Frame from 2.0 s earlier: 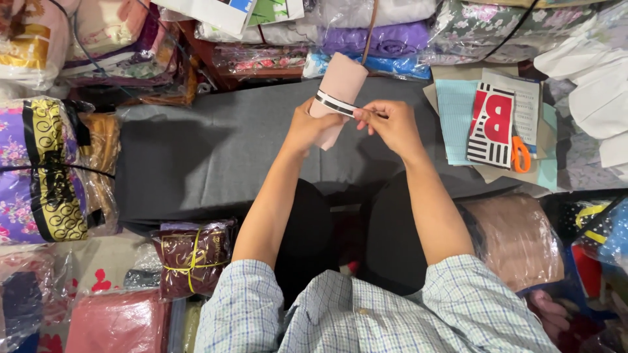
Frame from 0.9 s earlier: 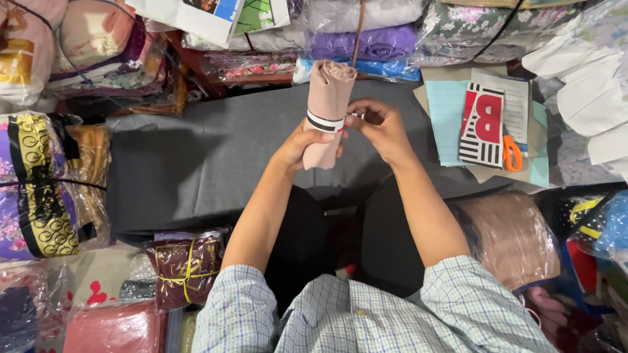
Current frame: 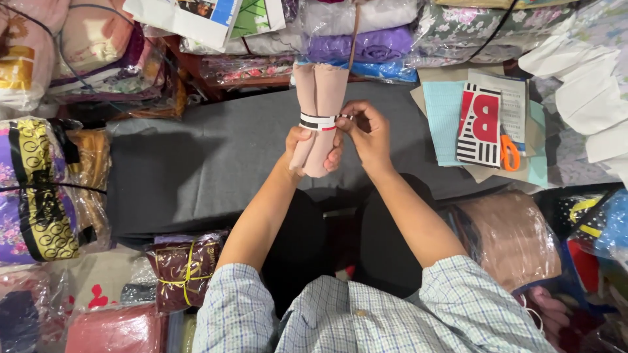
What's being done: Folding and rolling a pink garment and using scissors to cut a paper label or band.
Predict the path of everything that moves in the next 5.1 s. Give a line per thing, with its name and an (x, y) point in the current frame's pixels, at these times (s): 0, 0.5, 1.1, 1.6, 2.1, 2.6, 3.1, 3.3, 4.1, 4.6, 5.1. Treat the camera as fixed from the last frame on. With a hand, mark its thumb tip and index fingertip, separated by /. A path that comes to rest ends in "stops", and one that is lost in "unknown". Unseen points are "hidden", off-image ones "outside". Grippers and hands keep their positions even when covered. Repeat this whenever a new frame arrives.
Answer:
pink rolled garment: (318, 119) (322, 111) (334, 102) (342, 98) (348, 101) (333, 100) (327, 107) (327, 108) (331, 110) (328, 116) (326, 120)
striped paper band: (318, 123) (322, 117) (326, 110) (325, 104) (332, 109) (326, 114) (324, 115) (325, 114) (330, 117) (327, 125) (326, 129)
left hand: (304, 131)/(337, 139) (326, 130)/(332, 123) (326, 131)/(309, 107) (331, 127)/(300, 87) (330, 128)/(317, 89) (330, 132)/(311, 103) (336, 129)/(319, 112) (342, 128)/(329, 119) (328, 117)/(335, 121) (319, 123)/(337, 125) (318, 127)/(340, 133)
right hand: (334, 120)/(341, 114) (347, 110)/(347, 107) (332, 118)/(337, 114) (332, 121)/(330, 104) (336, 120)/(336, 113) (335, 123)/(343, 115) (345, 120)/(343, 120) (343, 116)/(343, 117) (351, 117)/(350, 118) (344, 123)/(349, 123) (337, 128)/(344, 121)

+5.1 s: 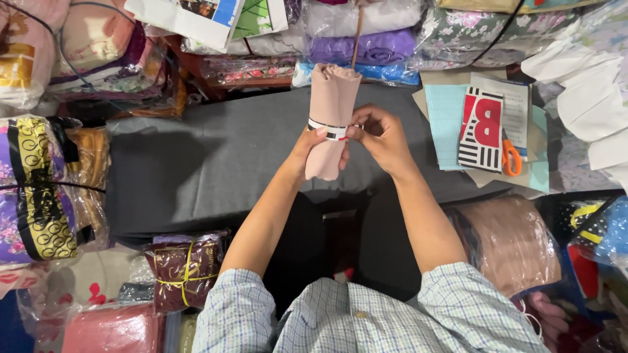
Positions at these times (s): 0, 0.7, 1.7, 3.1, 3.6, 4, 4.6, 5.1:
pink rolled garment: (330, 122) (334, 129) (345, 119) (391, 120) (474, 148) (456, 150) (382, 72) (371, 59)
striped paper band: (329, 130) (335, 129) (342, 125) (389, 123) (474, 148) (456, 151) (384, 65) (371, 53)
left hand: (321, 128)/(344, 134) (312, 127)/(355, 138) (347, 126)/(344, 121) (385, 127)/(387, 124) (473, 150)/(468, 154) (461, 150)/(450, 158) (375, 70)/(383, 76) (364, 57)/(372, 65)
right hand: (341, 129)/(347, 122) (349, 132)/(345, 109) (353, 115)/(363, 104) (408, 120)/(405, 111) (511, 217)/(515, 205) (482, 211)/(484, 205) outside outside

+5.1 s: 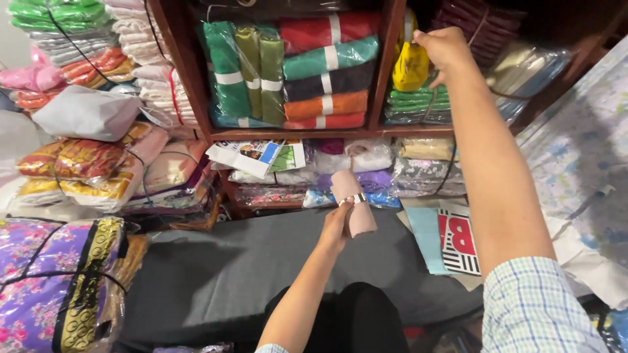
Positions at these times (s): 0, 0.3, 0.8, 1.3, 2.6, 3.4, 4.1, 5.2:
pink rolled garment: (353, 203) (351, 203) (349, 202) (345, 199) (352, 211) (356, 214) (360, 215) (361, 221)
striped paper band: (353, 199) (351, 200) (349, 199) (346, 196) (350, 216) (355, 218) (360, 219) (359, 226)
left hand: (348, 201)/(355, 207) (346, 202)/(353, 208) (344, 201)/(351, 208) (342, 199)/(347, 205) (359, 216)/(349, 211) (361, 215)/(357, 216) (358, 214)/(358, 219) (356, 224)/(362, 224)
right hand: (417, 31)/(415, 42) (425, 26)/(421, 29) (421, 53)/(420, 57) (428, 64)/(429, 59) (364, 214)/(369, 213) (368, 217)/(376, 217) (380, 220)/(387, 223) (373, 227)/(365, 213)

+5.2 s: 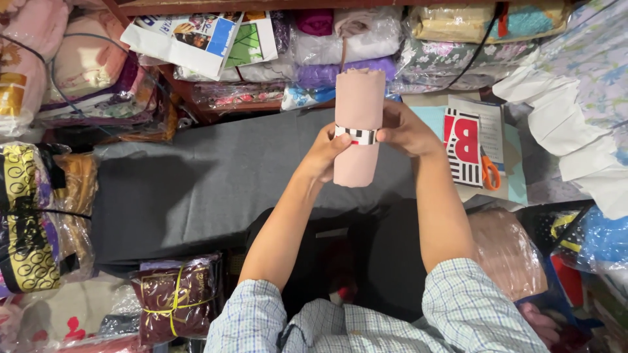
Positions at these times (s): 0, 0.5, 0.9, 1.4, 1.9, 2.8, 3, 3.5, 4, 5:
pink rolled garment: (358, 127) (343, 115) (341, 114) (347, 117) (348, 118) (349, 119) (347, 120) (343, 119) (354, 115) (302, 123)
striped paper band: (356, 135) (335, 120) (340, 121) (344, 124) (344, 126) (345, 128) (346, 128) (343, 128) (345, 119) (305, 127)
left hand: (352, 134)/(359, 130) (350, 124)/(346, 115) (335, 115)/(339, 107) (350, 118)/(346, 122) (353, 120)/(345, 125) (342, 116)/(344, 120) (331, 115)/(340, 126) (330, 114)/(338, 117) (346, 130)/(331, 102) (259, 101)/(272, 86)
right hand: (375, 138)/(364, 116) (348, 124)/(351, 94) (362, 121)/(350, 97) (360, 127)/(353, 109) (355, 128)/(347, 108) (351, 129)/(348, 114) (358, 128)/(352, 114) (359, 124)/(348, 104) (368, 106)/(378, 90) (311, 165)/(321, 129)

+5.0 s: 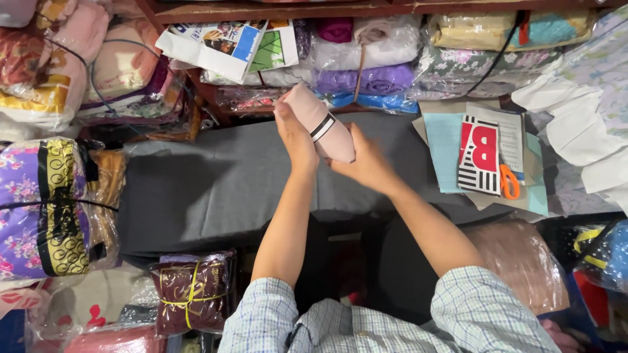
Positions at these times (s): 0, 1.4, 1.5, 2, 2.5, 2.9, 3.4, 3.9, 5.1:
pink rolled garment: (319, 124) (422, 20) (422, 18) hidden hidden hidden hidden hidden hidden
peach garment: (520, 265) (520, 265) (520, 265) (520, 265) (520, 265) (520, 265) (531, 263) (516, 264) (396, 79)
clear plastic garment bag: (518, 268) (518, 268) (518, 268) (518, 268) (518, 268) (530, 270) (527, 265) (517, 267) (490, 252)
left hand: (279, 100)/(292, 87) (343, 109)/(342, 102) (344, 110)/(343, 102) (417, 155)/(423, 144) (491, 265)/(497, 256) (481, 253)/(477, 252) (475, 250)/(475, 249) (472, 253)/(475, 250) (337, 94)/(355, 85)
right hand: (326, 165)/(337, 130) (414, 22)/(424, 18) (415, 23)/(433, 10) (449, 162)/(459, 147) (481, 288)/(486, 278) (458, 291)/(461, 282) (482, 253)/(506, 249) (481, 262)/(498, 258) (451, 101)/(428, 88)

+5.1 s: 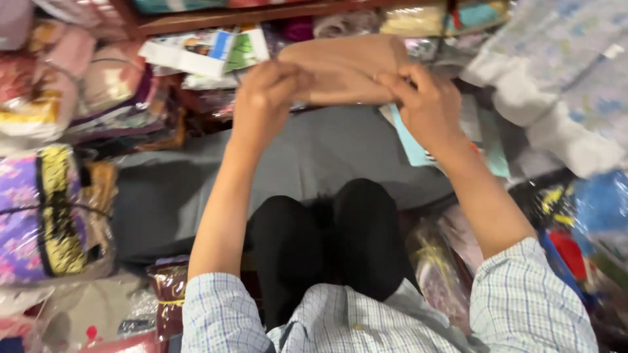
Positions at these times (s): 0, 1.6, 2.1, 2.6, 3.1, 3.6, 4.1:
peach garment: (343, 70) (304, 131) (369, 88) (340, 94) (315, 76) (313, 136) (317, 142)
left hand: (296, 89)/(310, 79) (298, 135)/(300, 119) (283, 135)/(287, 124) (185, 87)/(190, 75) (179, 123)/(180, 112) (221, 196)/(222, 188) (225, 200)/(231, 194)
right hand: (400, 87)/(378, 78) (318, 97)/(311, 92) (429, 37)/(424, 28) (484, 5)/(497, 0) (476, 65)/(478, 55) (434, 162)/(437, 154) (435, 157)/(429, 163)

